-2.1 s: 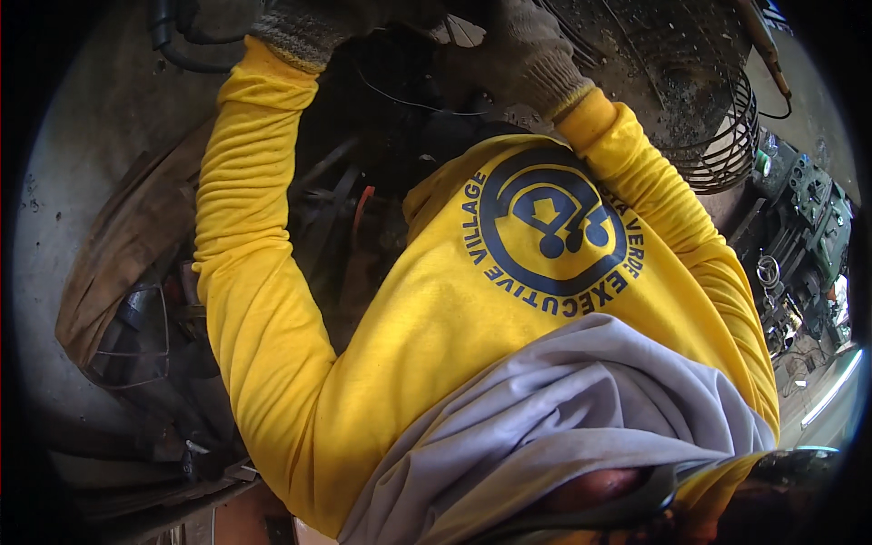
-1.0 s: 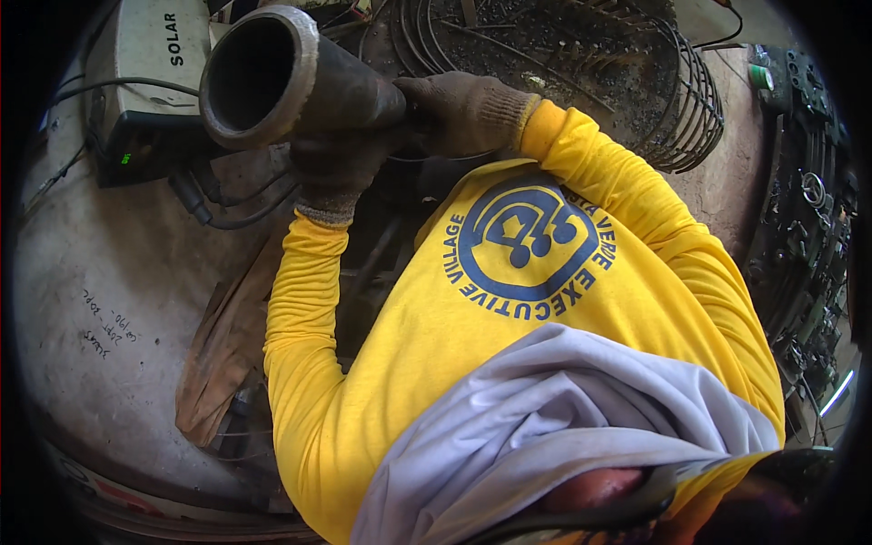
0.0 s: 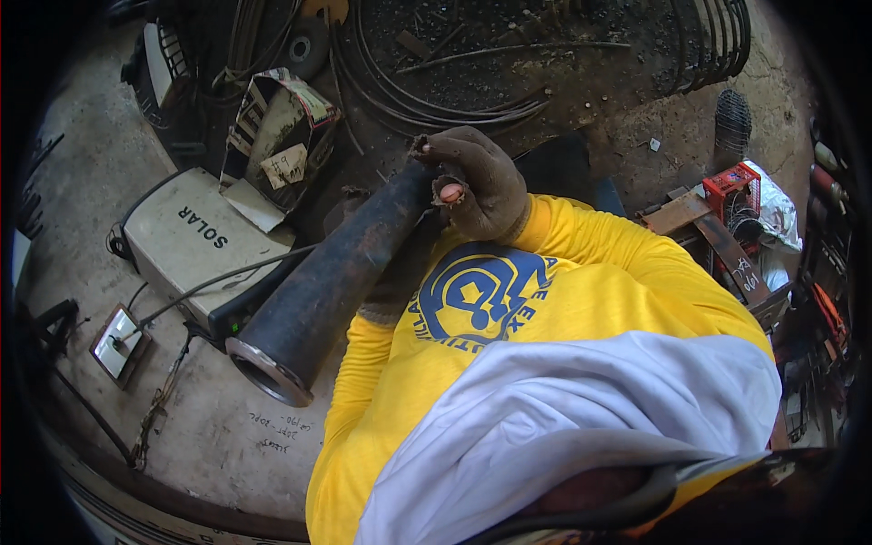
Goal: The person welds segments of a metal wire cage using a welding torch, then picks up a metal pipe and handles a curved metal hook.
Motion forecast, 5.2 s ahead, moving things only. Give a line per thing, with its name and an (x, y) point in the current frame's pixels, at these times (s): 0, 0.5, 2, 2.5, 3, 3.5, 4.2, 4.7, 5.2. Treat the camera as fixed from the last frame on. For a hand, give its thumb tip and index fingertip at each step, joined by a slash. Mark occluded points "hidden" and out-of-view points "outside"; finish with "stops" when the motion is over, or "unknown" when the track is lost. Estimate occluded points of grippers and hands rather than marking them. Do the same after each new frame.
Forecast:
curved metal wire hook: hidden hidden hidden (442, 173) (442, 170) (454, 165) (462, 169) (454, 153) (450, 153)
left hand: (435, 220)/(420, 191) (425, 224)/(410, 194) (461, 182)/(437, 165) (426, 194)/(430, 176) (442, 184)/(430, 167) (460, 176)/(449, 163) (454, 192)/(454, 176) (449, 172)/(444, 158) (448, 178)/(435, 161)
right hand: (440, 205)/(427, 146) (425, 184)/(408, 131) (375, 105)/(349, 96) (460, 176)/(461, 135) (445, 163)/(454, 148) (456, 161)/(466, 153) (469, 163)/(474, 156) (455, 146)/(460, 143) (451, 134)/(458, 137)

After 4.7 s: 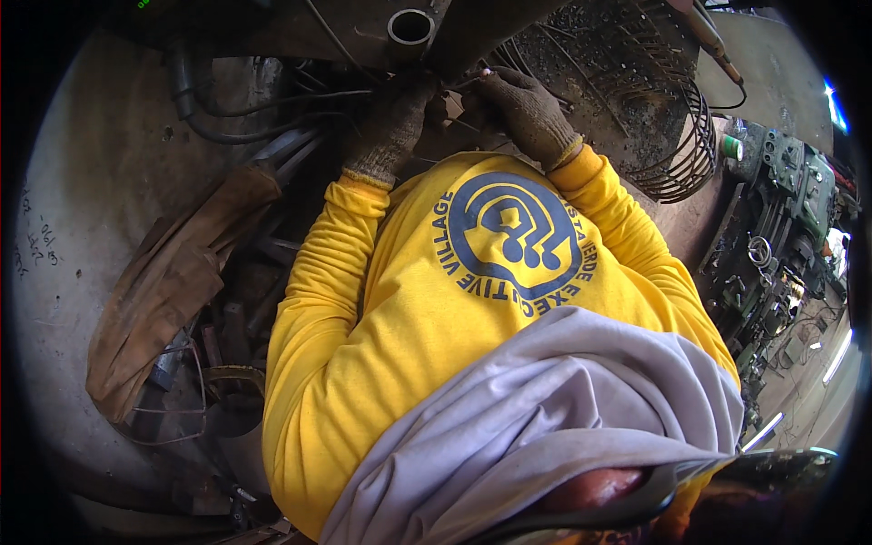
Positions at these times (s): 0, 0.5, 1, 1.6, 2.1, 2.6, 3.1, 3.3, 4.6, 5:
curved metal wire hook: (456, 84) (455, 82) (451, 87) (459, 85) (456, 83) (453, 81) (450, 79) (448, 72) (449, 129) (435, 84)
left hand: (429, 94)/(433, 84) (435, 93)/(431, 78) (433, 107)/(421, 77) (457, 95)/(430, 31) (474, 102)/(467, 64) (463, 97)/(462, 53) (466, 83)/(378, 16) (458, 74)/(366, 25) (446, 109)/(457, 112) (418, 92)/(428, 88)
right hand: (482, 76)/(470, 83) (482, 70)/(467, 80) (481, 76)/(470, 84) (496, 72)/(488, 74) (557, 47)/(530, 9) (593, 17)/outside (496, 59)/(496, 42) (486, 54)/(482, 44) (492, 90)/(467, 69) (484, 73)/(481, 77)

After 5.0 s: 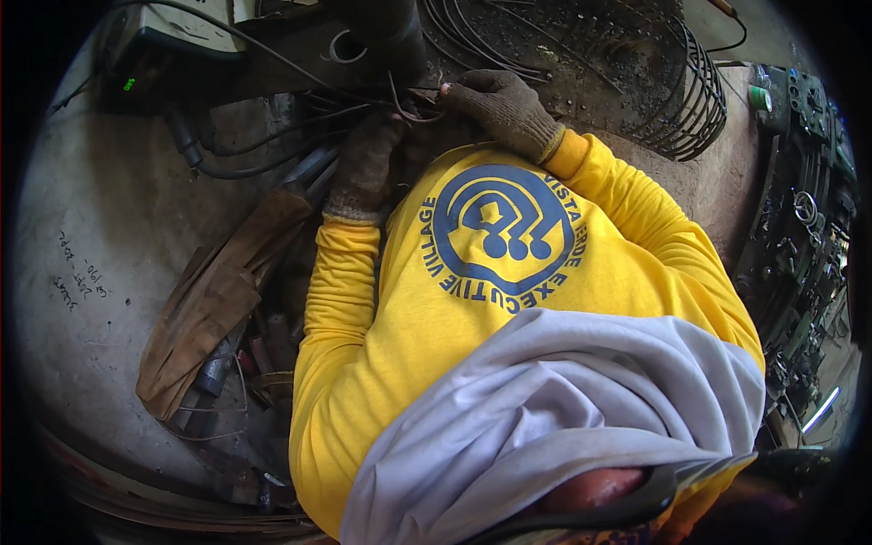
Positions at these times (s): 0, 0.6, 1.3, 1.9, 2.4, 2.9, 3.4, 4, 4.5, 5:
curved metal wire hook: (406, 114) (408, 99) (432, 96) (431, 99) (432, 107) (431, 106) (433, 107) (433, 105) hidden hidden
left hand: (397, 125)/(409, 120) (399, 102)/(404, 98) (404, 88)/(421, 89) (412, 98)/(418, 91) (422, 107)/(359, 61) (427, 108)/(370, 60) (433, 113)/(373, 60) (445, 119)/(366, 51) (436, 114)/(374, 60) (447, 142)/(409, 89)
right hand: (439, 91)/(448, 96) (435, 86)/(441, 95) (450, 78)/(448, 91) (450, 83)/(451, 99) (450, 84)/(450, 98) (449, 85)/(449, 102) (453, 85)/(453, 103) (450, 86)/(450, 103) (486, 55)/(474, 45) (462, 36)/(433, 23)

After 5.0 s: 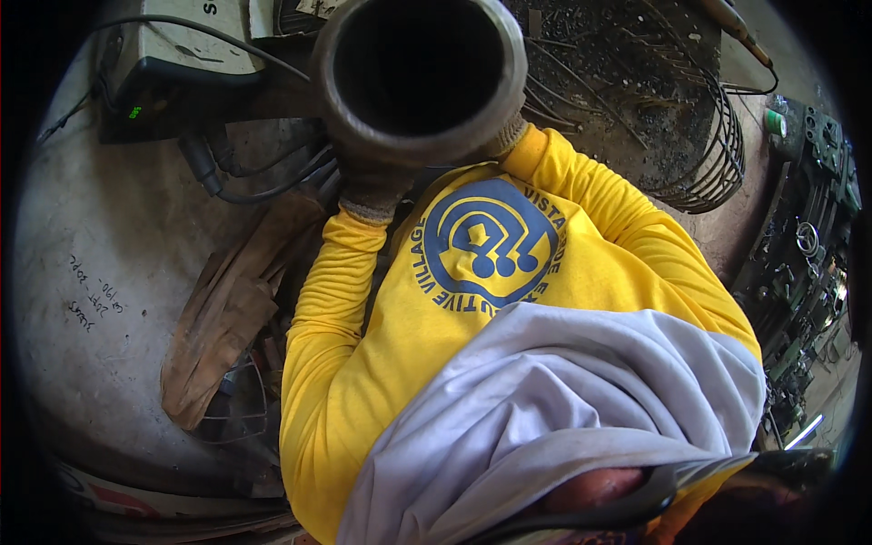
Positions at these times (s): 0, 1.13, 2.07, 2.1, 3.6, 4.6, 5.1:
curved metal wire hook: hidden (442, 112) (425, 117) (425, 117) (450, 89) (449, 89) (445, 102)
left hand: (454, 142)/(420, 85) (437, 124)/(410, 100) (449, 137)/(445, 118) (435, 132)/(438, 117) (428, 97)/(433, 84) (425, 98)/(429, 86) (424, 83)/(359, 51)
right hand: (485, 44)/(454, 15) (464, 81)/(467, 71) (460, 101)/(466, 95) (460, 101)/(466, 95) (471, 79)/(472, 78) (467, 82)/(468, 79) (466, 82)/(467, 85)

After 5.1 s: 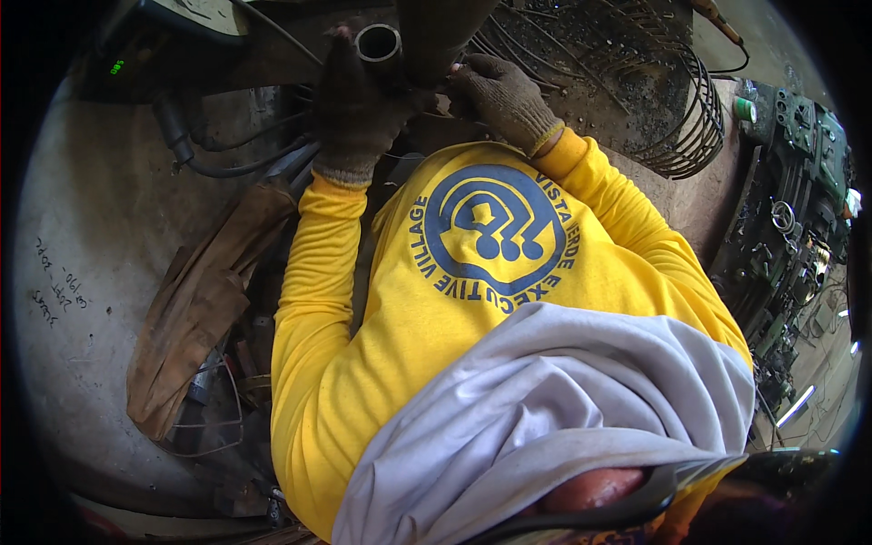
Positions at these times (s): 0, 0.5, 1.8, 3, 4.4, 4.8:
curved metal wire hook: (431, 89) hidden (415, 81) (413, 83) (536, 19) (579, 28)
left hand: (410, 69)/(351, 31) (436, 103)/(361, 40) (411, 94)/(373, 70) (394, 108)/(394, 127) (476, 75)/(492, 49) (511, 70)/(531, 51)
right hand: (451, 70)/(449, 76) (485, 20)/outside (435, 51)/(438, 44) (469, 52)/(443, 49) (570, 66)/(529, 66) (588, 85)/(558, 73)

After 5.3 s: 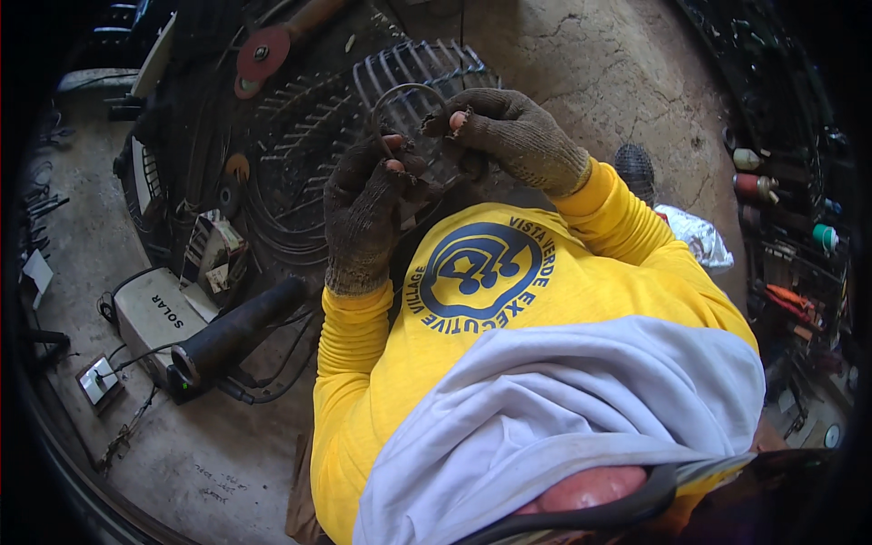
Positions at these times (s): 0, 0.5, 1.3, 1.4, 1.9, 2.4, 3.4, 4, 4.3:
curved metal wire hook: (403, 86) (346, 140) (344, 232) (349, 228) (343, 208) (339, 214) (343, 224) (345, 231) (343, 231)
left hand: (392, 162)/(397, 136) (365, 219)/(358, 192) (389, 262)/(386, 251) (394, 264)/(392, 254) (376, 227)/(373, 220) (374, 225)/(370, 222) (374, 227)/(363, 234) (371, 229)/(365, 237) (367, 232)/(368, 236)
right hand: (453, 117)/(434, 122) (406, 158)/(391, 156) (385, 229)/(386, 220) (388, 228)/(390, 219) (367, 201)/(372, 188) (360, 202)/(365, 197) (358, 202)/(355, 197) stops

